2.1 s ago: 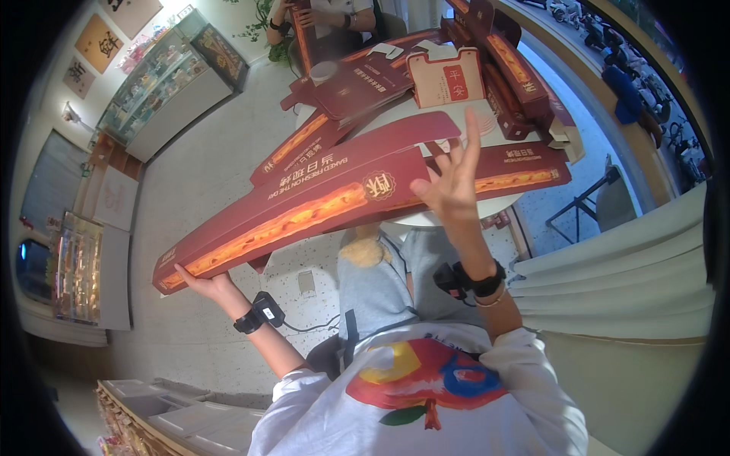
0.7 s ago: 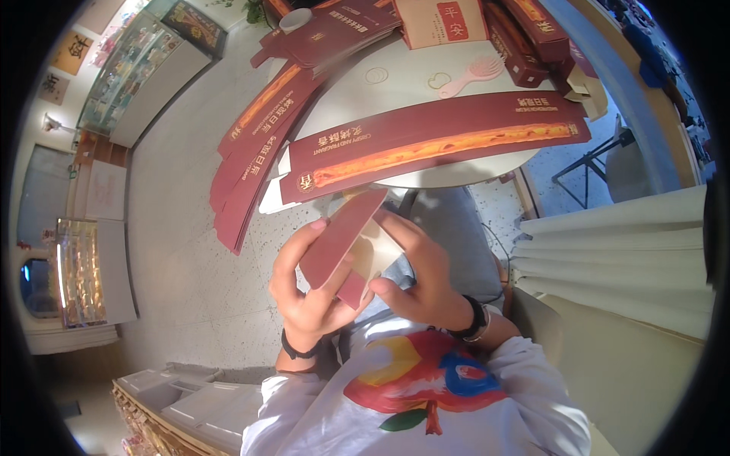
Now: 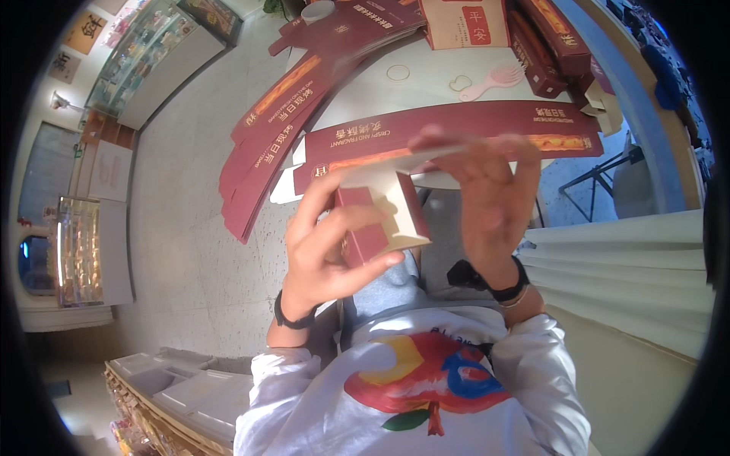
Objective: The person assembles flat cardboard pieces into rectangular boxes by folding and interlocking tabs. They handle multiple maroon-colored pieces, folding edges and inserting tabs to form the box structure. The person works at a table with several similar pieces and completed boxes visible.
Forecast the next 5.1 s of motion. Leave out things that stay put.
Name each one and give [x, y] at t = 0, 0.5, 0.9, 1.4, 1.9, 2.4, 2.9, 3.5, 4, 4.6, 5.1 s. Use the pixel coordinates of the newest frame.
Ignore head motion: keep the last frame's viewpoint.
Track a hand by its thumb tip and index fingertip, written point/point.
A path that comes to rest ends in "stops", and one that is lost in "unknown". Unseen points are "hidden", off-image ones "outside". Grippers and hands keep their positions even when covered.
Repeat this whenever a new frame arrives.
long maroon pastry box: [380, 211] [386, 206] [396, 202] [401, 204] [395, 201] [418, 206] [486, 166] [416, 94] [456, 86] [470, 89] [470, 89]
left hand: [400, 253]/[379, 207] [404, 230]/[359, 141] [411, 225]/[399, 157] [424, 229]/[416, 168] [424, 228]/[416, 155] [431, 265]/[413, 140] [374, 264]/[369, 191] [321, 138]/[344, 74] [467, 72]/[503, 46] [520, 79]/[546, 73] [521, 74]/[550, 76]
right hand: [477, 216]/[437, 174] [397, 258]/[381, 195] [418, 238]/[399, 177] [430, 219]/[419, 180] [430, 210]/[418, 179] [426, 246]/[415, 211] [562, 119]/[561, 103] [549, 102]/[553, 96] [544, 103]/[549, 94] [529, 105]/[545, 93] [541, 96]/[547, 101]

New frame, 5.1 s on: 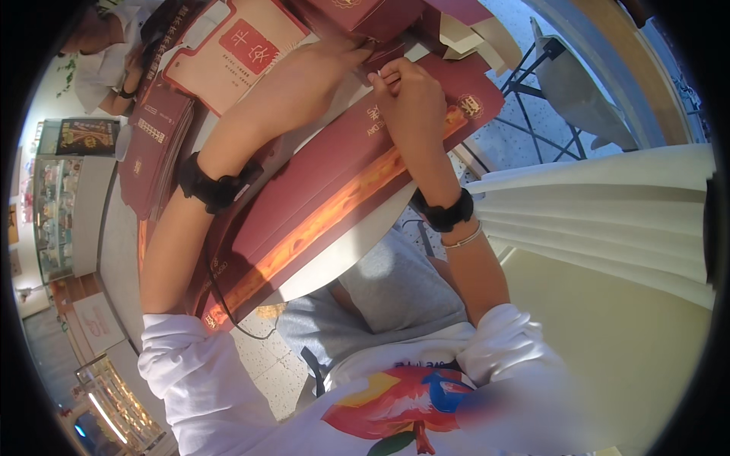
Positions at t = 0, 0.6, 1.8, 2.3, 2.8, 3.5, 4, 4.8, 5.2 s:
long maroon pastry box: [234, 214] [234, 214] [213, 210] [258, 242] [261, 438] outside [285, 435] [312, 434] [326, 443]
small piece of clear tape: hidden hidden hidden hidden hidden hidden outside outside [300, 437]
left hand: [325, 75]/[367, 44] [312, 76]/[370, 45] [264, 174]/[228, 89] [249, 284]/[254, 174] outside [283, 442]/[232, 386] [301, 445]/[284, 453] [306, 448]/outside outside/[293, 440]
right hand: [374, 78]/[387, 77] [363, 91]/[371, 94] [375, 145]/[373, 132] [451, 213]/[461, 193] outside outside outside outside/[272, 455] outside/[301, 441]

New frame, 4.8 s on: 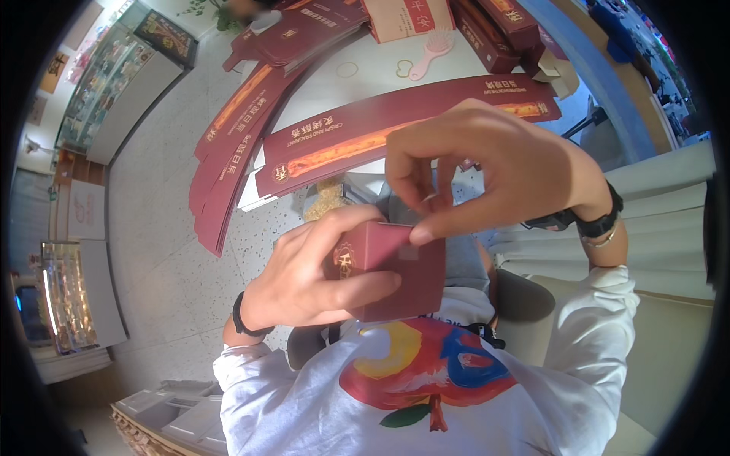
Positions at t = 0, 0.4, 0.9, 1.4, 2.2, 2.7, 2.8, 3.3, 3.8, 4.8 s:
long maroon pastry box: [394, 271] [397, 299] [374, 292] [365, 263] [381, 258] [381, 246] [383, 244] [441, 200] [340, 117] [307, 110]
small piece of clear tape: [413, 242] [415, 230] [408, 302] [409, 272] [429, 272] hidden hidden hidden hidden hidden
left hand: [374, 294]/[400, 277] [386, 317]/[395, 244] [390, 334]/[399, 353] [406, 304]/[437, 329] [441, 311]/[458, 327] [450, 289]/[448, 257] [461, 286]/[446, 237] [284, 251]/[193, 200] [179, 197]/[161, 171] [235, 163]/[238, 126]
right hand: [423, 233]/[418, 196] [418, 276]/[409, 243] [397, 276]/[390, 256] [429, 293]/[425, 275] [463, 314]/[452, 276] [451, 283]/[445, 232] [451, 297]/[455, 216] [633, 164]/[614, 148] [561, 92]/[540, 92] [367, 123]/[357, 73]

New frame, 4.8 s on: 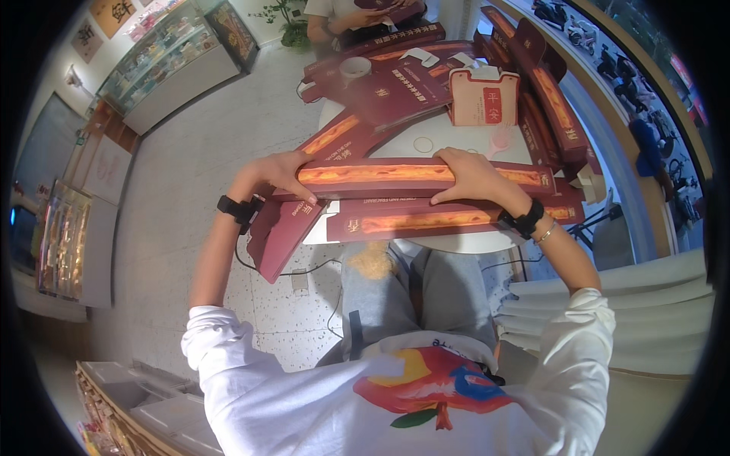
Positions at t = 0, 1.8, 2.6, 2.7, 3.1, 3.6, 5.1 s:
long maroon pastry box: [394, 179] [366, 193] stops
maroon cardboard handle sleeve: [397, 91] [442, 198] [430, 223] [418, 222] [426, 220] [436, 216] [476, 225]
left hand: [314, 204]/[318, 166] [417, 229]/[382, 168] [429, 317]/[406, 248] [404, 320]/[403, 257] [411, 316]/[404, 250] [448, 312]/[423, 233] [441, 293]/[412, 232]
right hand: [436, 203]/[436, 154] [516, 180]/[512, 155] [452, 317]/[464, 275] [436, 328]/[446, 279] [439, 309]/[447, 256] [447, 307]/[460, 251] [482, 281]/[490, 249]

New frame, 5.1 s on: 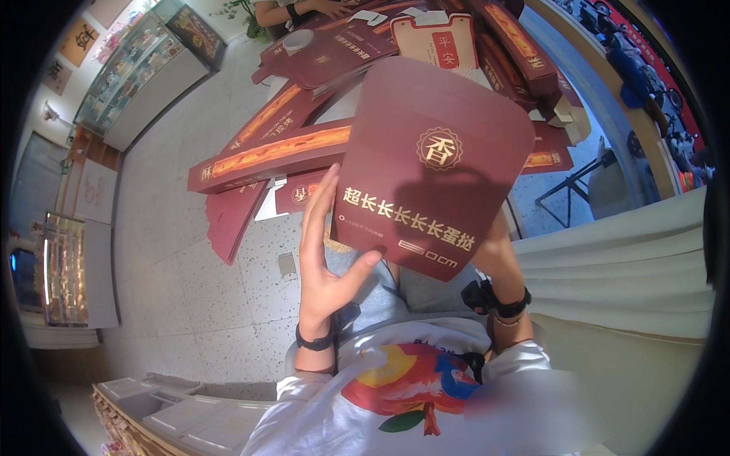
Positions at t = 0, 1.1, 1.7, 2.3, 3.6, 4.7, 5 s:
maroon cardboard handle sleeve: [430, 171] [398, 163] [374, 141] [377, 136] [379, 152] [385, 135] [397, 110]
left hand: [378, 251]/[335, 182] [339, 233]/[310, 205] [328, 210]/[317, 205] [352, 231]/[339, 210] [364, 245]/[354, 231] [353, 203]/[342, 186] [371, 199]/[308, 157]
right hand: [441, 235]/[446, 195] [442, 212]/[456, 153] [432, 203]/[442, 187] [438, 194]/[464, 148] [434, 224]/[449, 189] [431, 194]/[447, 188] [432, 186]/[436, 176]

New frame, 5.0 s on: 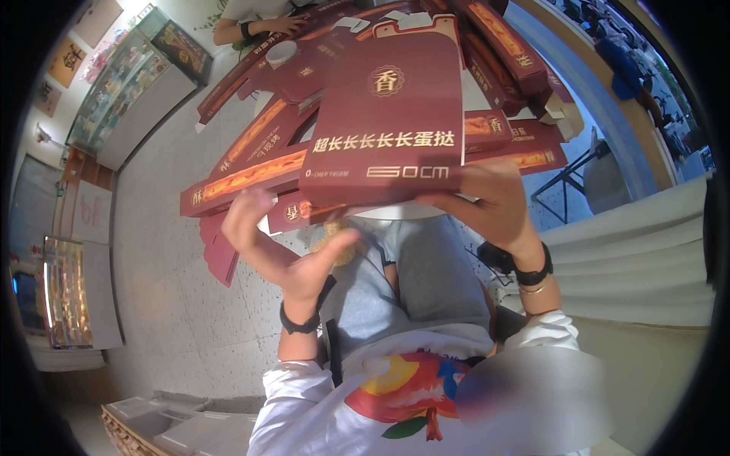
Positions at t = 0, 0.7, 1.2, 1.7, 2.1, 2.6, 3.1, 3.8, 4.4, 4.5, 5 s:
maroon cardboard handle sleeve: [386, 125] [358, 124] [355, 149] [357, 161] [373, 140] [389, 158] [388, 138] [364, 156] [355, 186] [364, 187] [359, 200]
left hand: [363, 221]/[296, 183] [384, 200]/[378, 147] [339, 202]/[339, 177] [351, 229]/[359, 197] [370, 248]/[284, 166] [364, 208]/[364, 174] [395, 222]/[389, 176] [365, 256]/[350, 235] [368, 244]/[341, 183] [363, 233]/[355, 187] [331, 263]/[351, 215]
right hand: [426, 204]/[429, 192] [406, 194]/[396, 170] [427, 185]/[415, 163] [405, 213]/[389, 185] [426, 175]/[424, 148] [412, 206]/[430, 154] [426, 203]/[428, 182] [436, 238]/[422, 209] [393, 228]/[389, 190] [402, 228]/[397, 191] [383, 245]/[395, 219]

